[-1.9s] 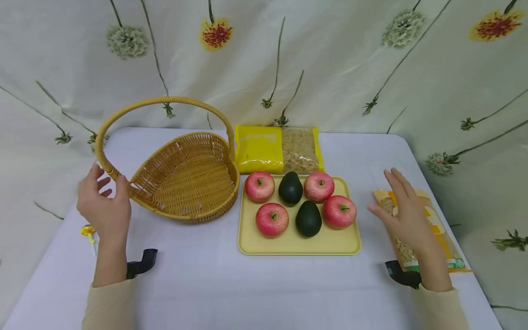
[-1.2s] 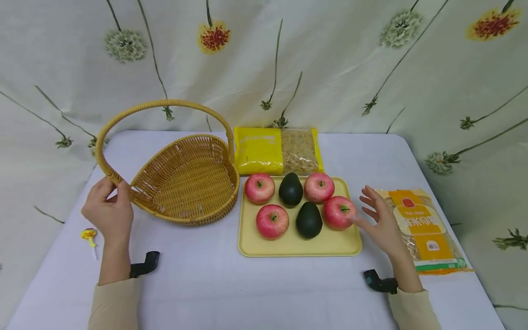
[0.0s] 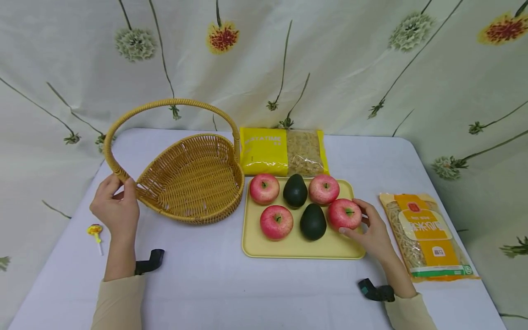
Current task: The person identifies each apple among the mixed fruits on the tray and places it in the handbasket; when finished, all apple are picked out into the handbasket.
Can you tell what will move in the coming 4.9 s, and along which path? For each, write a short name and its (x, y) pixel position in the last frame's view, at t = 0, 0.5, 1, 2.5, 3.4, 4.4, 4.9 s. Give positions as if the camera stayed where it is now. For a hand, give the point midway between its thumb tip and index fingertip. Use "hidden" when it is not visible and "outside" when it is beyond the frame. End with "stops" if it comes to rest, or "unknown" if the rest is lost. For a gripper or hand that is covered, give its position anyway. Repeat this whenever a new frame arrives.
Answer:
red apple: (344, 215) (347, 216) (357, 205) (192, 170) (169, 176) (168, 182) (169, 182)
right hand: (335, 213) (338, 213) (349, 202) (181, 168) (158, 175) (163, 178) (166, 175)

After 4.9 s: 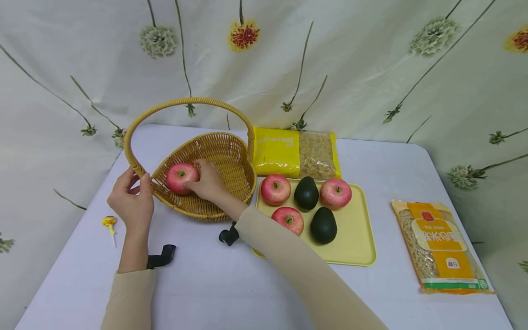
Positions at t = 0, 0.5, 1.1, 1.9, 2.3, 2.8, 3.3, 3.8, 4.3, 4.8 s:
right hand: (179, 172) (184, 169) (243, 199) (296, 204) (291, 207) (286, 211) (280, 219) (277, 225) stops

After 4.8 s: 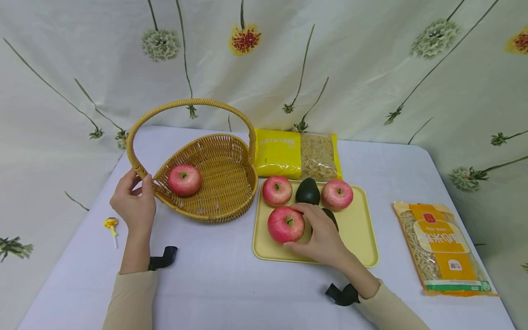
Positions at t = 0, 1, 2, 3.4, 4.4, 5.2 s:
red apple: (285, 225) (218, 171) (212, 162) stops
right hand: (277, 225) (208, 170) (203, 161) (201, 160) (249, 179) (274, 172)

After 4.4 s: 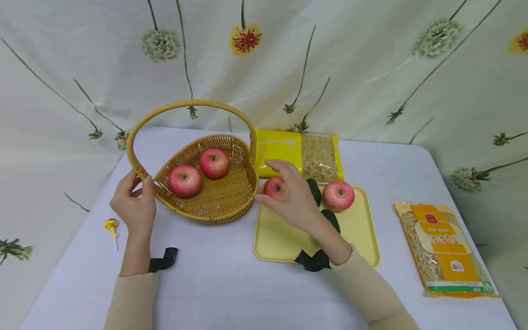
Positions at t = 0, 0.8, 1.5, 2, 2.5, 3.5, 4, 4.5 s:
red apple: (276, 191) (276, 191) (276, 191) (276, 191) (278, 193) (277, 193) (278, 190) (288, 182)
right hand: (250, 180) (275, 173) (273, 179) (268, 184) (266, 188) (266, 191) (268, 188) (276, 180)

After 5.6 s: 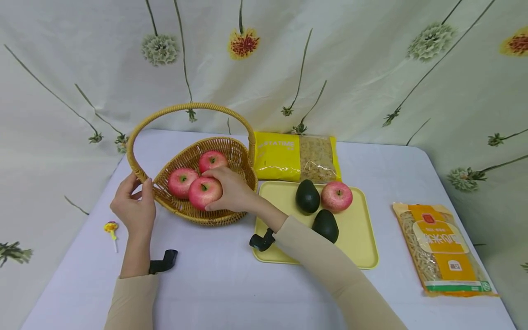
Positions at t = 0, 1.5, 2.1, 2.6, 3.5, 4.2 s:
right hand: (195, 191) (191, 197) (202, 197) (273, 188) (343, 181) (338, 184)

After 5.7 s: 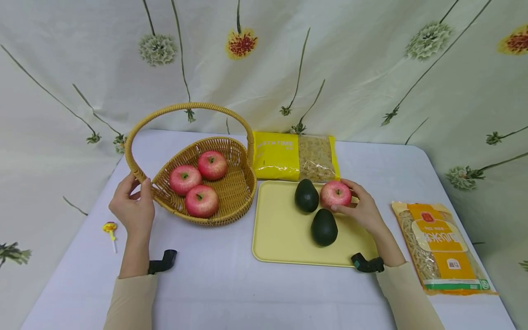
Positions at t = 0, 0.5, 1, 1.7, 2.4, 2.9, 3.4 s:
red apple: (336, 196) (346, 189) (338, 180) (257, 178) (222, 176) (224, 179) (224, 182)
right hand: (326, 192) (336, 186) (329, 176) (248, 176) (213, 172) (214, 176) (214, 180)

